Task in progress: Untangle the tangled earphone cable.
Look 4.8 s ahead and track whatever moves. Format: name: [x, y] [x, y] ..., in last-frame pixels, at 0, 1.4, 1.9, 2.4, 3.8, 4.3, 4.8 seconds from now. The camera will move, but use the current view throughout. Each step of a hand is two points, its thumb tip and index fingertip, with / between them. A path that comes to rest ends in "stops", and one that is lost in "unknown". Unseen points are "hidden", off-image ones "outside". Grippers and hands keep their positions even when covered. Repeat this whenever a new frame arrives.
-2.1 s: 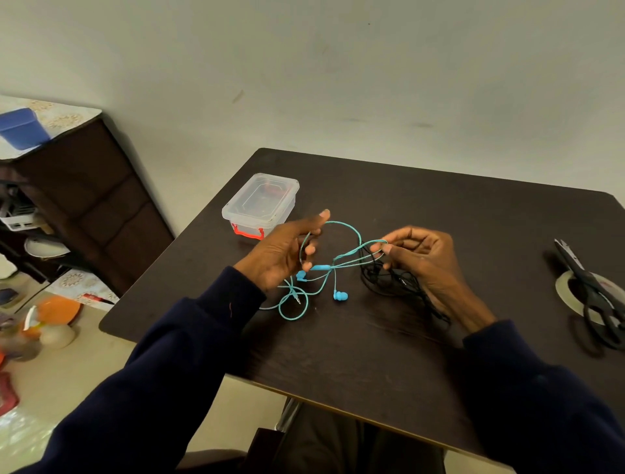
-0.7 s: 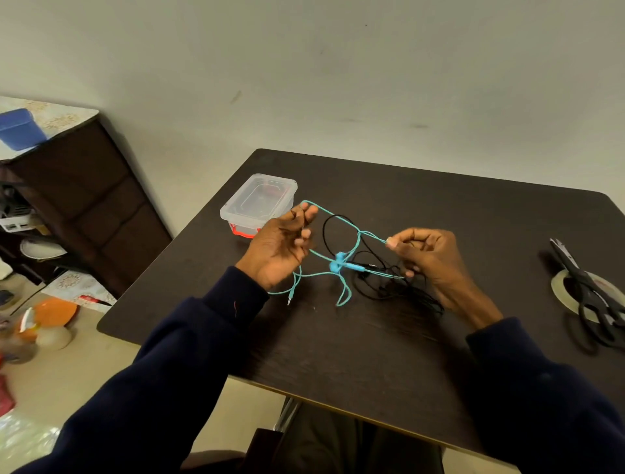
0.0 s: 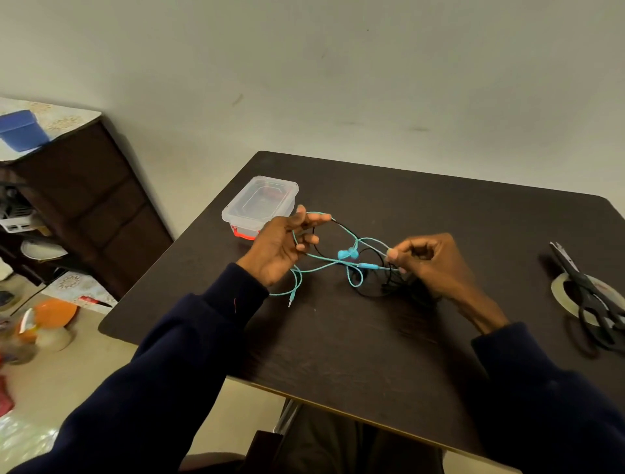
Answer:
blue earphones: [344, 260] [345, 266] [330, 283] [330, 271] [336, 280] [340, 281] [346, 276]
black earphones: [389, 277] [380, 271] [364, 281] [368, 267] [377, 270] [395, 278] [403, 272]
left hand: [307, 210]/[320, 220] [306, 213]/[314, 209] [315, 203]/[333, 210] [302, 194]/[309, 214] [298, 202]/[313, 207] [328, 219]/[329, 212] [331, 222]/[332, 232]
right hand: [387, 251]/[388, 259] [405, 243]/[395, 243] [366, 258]/[348, 251] [386, 282]/[383, 271] [360, 256]/[354, 245] [372, 256]/[367, 241] [387, 241]/[383, 234]

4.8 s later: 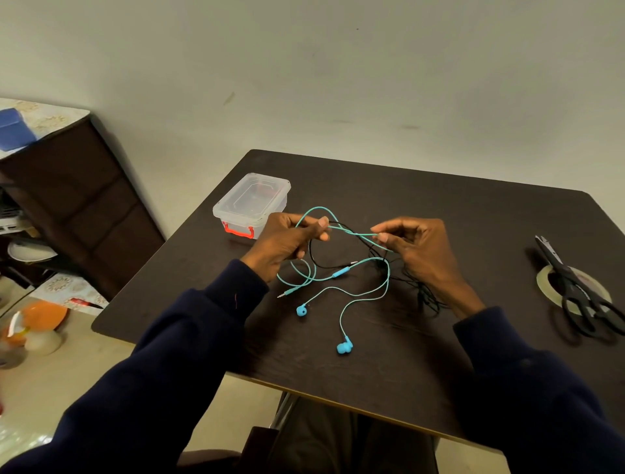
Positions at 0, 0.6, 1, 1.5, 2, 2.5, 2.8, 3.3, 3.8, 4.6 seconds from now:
blue earphones: [340, 271] [341, 269] [334, 271] [323, 263] [325, 267] [335, 271] [321, 247] [316, 252] [323, 266] [314, 271]
black earphones: [395, 266] [382, 263] [368, 261] [416, 252] [414, 259] [388, 262] [384, 262] [402, 255] [424, 256] [383, 238]
left hand: [324, 218]/[326, 228] [317, 219]/[321, 231] [308, 213]/[313, 220] [282, 213]/[286, 218] [296, 220]/[297, 223] [323, 241]/[325, 205] [381, 285]/[370, 275] [387, 297]/[369, 272] [334, 280]/[339, 269] [333, 235]/[336, 215]
right hand: [379, 236]/[376, 229] [394, 247]/[395, 243] [375, 284]/[380, 257] [443, 249]/[434, 246] [447, 243]/[430, 224] [379, 262]/[367, 257] [379, 256]/[370, 244] [389, 218]/[384, 210] [456, 236]/[434, 211] [355, 228]/[351, 223]

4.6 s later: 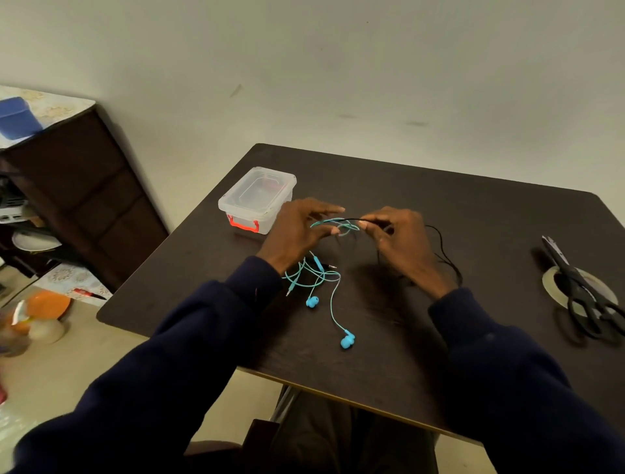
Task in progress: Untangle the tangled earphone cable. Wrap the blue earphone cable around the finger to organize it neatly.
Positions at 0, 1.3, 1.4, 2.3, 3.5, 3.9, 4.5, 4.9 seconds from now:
blue earphones: [318, 266] [314, 271] [314, 270] [319, 276] [322, 289] [319, 290] [319, 285] [336, 288]
black earphones: [389, 235] [427, 263] [421, 261] [405, 265] [392, 258] [393, 264] [404, 257] [404, 257]
left hand: [339, 230]/[342, 211] [305, 237]/[313, 219] [303, 241]/[329, 215] [312, 276]/[331, 255] [317, 280]/[321, 266] [317, 278]/[326, 245] [311, 279]/[306, 270] [302, 281]/[308, 252]
right hand: [361, 224]/[358, 219] [440, 205]/[435, 204] [435, 216]/[446, 198] [410, 262]/[401, 244] [383, 269]/[382, 250] [380, 261]/[378, 243] [356, 292]/[342, 284] [394, 292]/[371, 268]

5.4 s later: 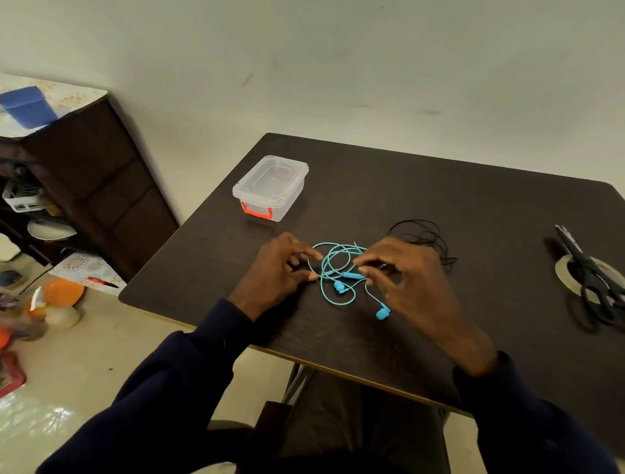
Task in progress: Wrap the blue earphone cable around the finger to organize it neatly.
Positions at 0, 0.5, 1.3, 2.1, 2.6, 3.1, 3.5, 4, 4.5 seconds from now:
blue earphones: [345, 274] [355, 263] [364, 268] [365, 262] [380, 273] [380, 271] [381, 264] [356, 284] [363, 253]
left hand: [316, 277]/[321, 259] [285, 219]/[287, 224] [325, 194]/[330, 197] [289, 199]/[303, 197] [308, 235]/[310, 241] [311, 231]/[315, 227] [298, 191]/[316, 173] [321, 183]/[335, 173] [329, 200]/[336, 215]
right hand: [363, 271]/[356, 258] [367, 257]/[358, 247] [354, 190]/[351, 182] [359, 201]/[352, 208] [346, 221]/[349, 237] [351, 214]/[341, 222] [358, 202]/[349, 208] [321, 236]/[330, 249] [346, 198]/[343, 204]

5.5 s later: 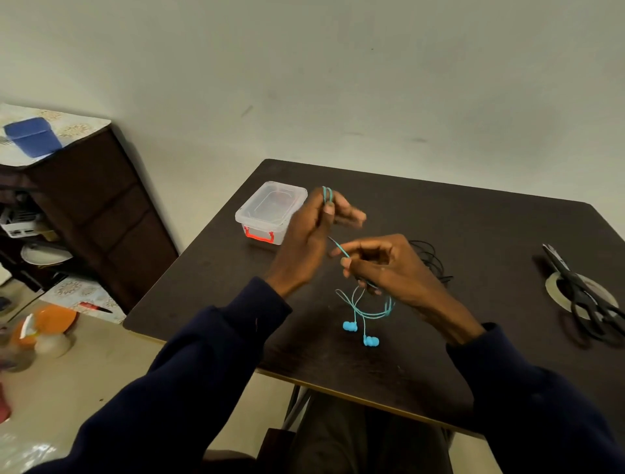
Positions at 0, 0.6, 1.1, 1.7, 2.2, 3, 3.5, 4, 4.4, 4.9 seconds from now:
blue earphones: [359, 293] [370, 272] [335, 254] [329, 227] [329, 238] [316, 201] [337, 240] [360, 230] [356, 243] [341, 211]
left hand: [329, 204]/[341, 212] [349, 227]/[343, 261] [287, 188]/[278, 184] [274, 153]/[271, 156] [295, 160]/[290, 159] [310, 146]/[323, 139] [341, 189]/[362, 193] [354, 214]/[372, 233] [356, 196]/[367, 203] [344, 178]/[367, 181]
right hand: [346, 259]/[334, 254] [358, 238]/[362, 228] [351, 270]/[336, 257] [382, 288]/[374, 295] [406, 292]/[403, 263] [335, 280]/[311, 254] [379, 313]/[348, 298] [399, 164]/[382, 170] [380, 188]/[368, 200] [351, 259]/[351, 268]

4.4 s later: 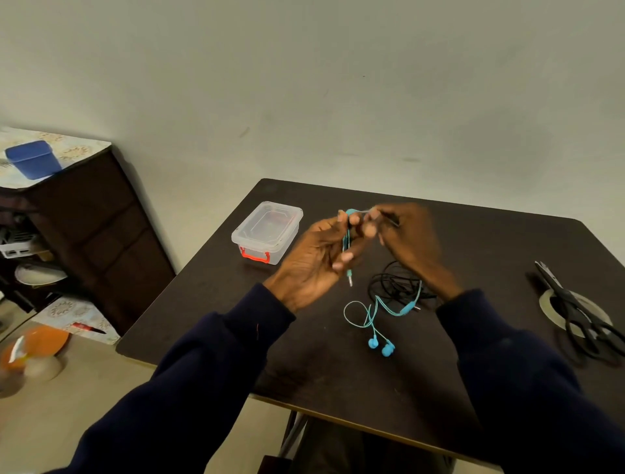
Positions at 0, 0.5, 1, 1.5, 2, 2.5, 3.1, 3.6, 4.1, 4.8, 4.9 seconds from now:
blue earphones: [351, 264] [335, 232] [360, 252] [340, 234] [349, 264] [331, 229] [352, 261] [355, 264] [349, 248] [347, 258] [351, 257]
left hand: [349, 218]/[360, 226] [337, 200]/[360, 203] [355, 227]/[372, 258] [339, 205]/[364, 204] [343, 223]/[370, 274] [320, 194]/[331, 196] [351, 232]/[360, 270] [347, 232]/[331, 265] [331, 216]/[331, 242] [350, 237]/[352, 274] [347, 238]/[350, 273]
right hand: [373, 209]/[362, 221] [346, 280]/[346, 289] [370, 216]/[364, 217] [343, 269]/[330, 269] [358, 244]/[354, 244] [349, 260]/[338, 269] [360, 260]/[353, 264] [360, 229]/[361, 230] [361, 250]/[341, 252] [360, 260]/[354, 249] [359, 258]/[353, 248]

